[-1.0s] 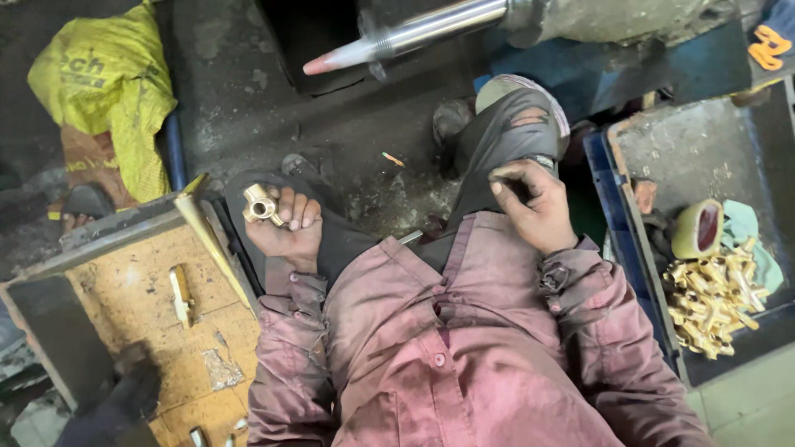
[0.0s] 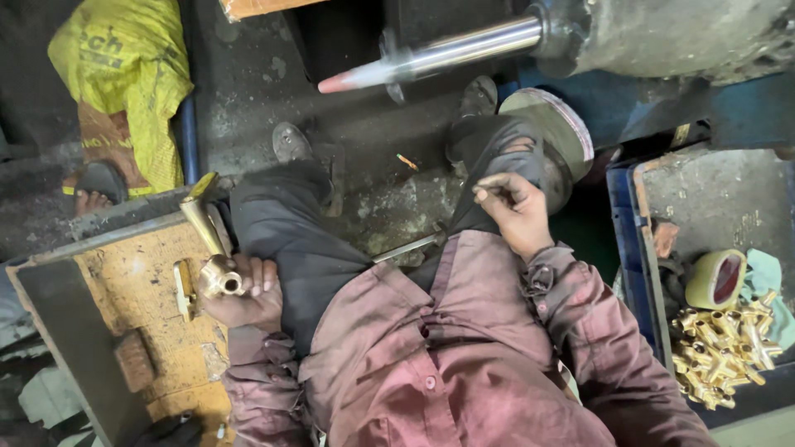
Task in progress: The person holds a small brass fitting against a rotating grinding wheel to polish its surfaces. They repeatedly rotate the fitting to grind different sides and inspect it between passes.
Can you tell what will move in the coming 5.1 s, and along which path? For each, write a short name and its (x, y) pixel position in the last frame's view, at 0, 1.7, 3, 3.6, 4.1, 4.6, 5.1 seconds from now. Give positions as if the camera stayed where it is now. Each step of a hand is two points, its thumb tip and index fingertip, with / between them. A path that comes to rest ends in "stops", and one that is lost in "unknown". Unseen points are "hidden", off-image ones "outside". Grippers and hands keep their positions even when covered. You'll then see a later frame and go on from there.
brass fitting: (221, 278) (335, 217) hidden (430, 177) (245, 254) (432, 177) (432, 181)
left hand: (203, 272)/(228, 269) (320, 219)/(325, 211) (409, 173)/(409, 164) (422, 177)/(424, 178) (246, 265)/(241, 257) (434, 203)/(419, 177) (432, 216)/(414, 181)
right hand: (481, 195)/(482, 187) (542, 206)/(545, 197) (336, 225)/(327, 210) (402, 202)/(394, 182) (274, 266)/(251, 235) (443, 190)/(435, 179) (450, 175)/(438, 174)

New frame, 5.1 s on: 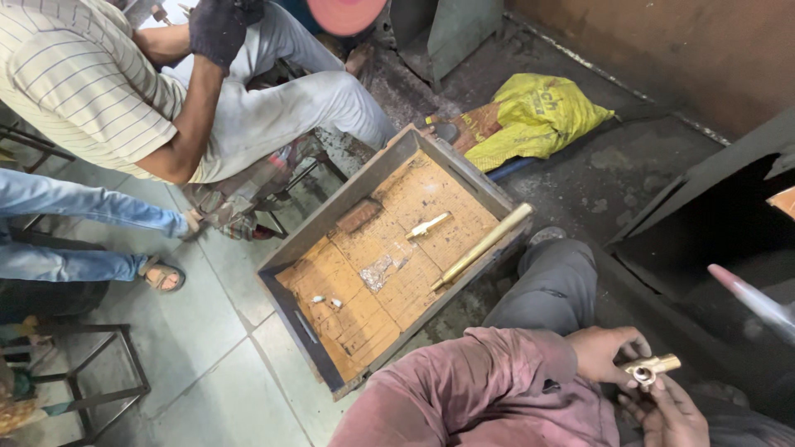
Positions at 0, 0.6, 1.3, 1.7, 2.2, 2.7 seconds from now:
brass fitting: (650, 369) (641, 365) (606, 322) (612, 329) (623, 281) (655, 252)
left hand: (635, 388)/(646, 353) (627, 381)/(643, 345) (598, 345)/(612, 297) (598, 327)/(611, 306) (626, 269)/(631, 260) (667, 240)/(670, 231)
right hand: (661, 382)/(646, 368) (651, 373)/(639, 354) (608, 344)/(618, 324) (617, 348)/(623, 326) (633, 299)/(624, 282) (656, 269)/(649, 254)

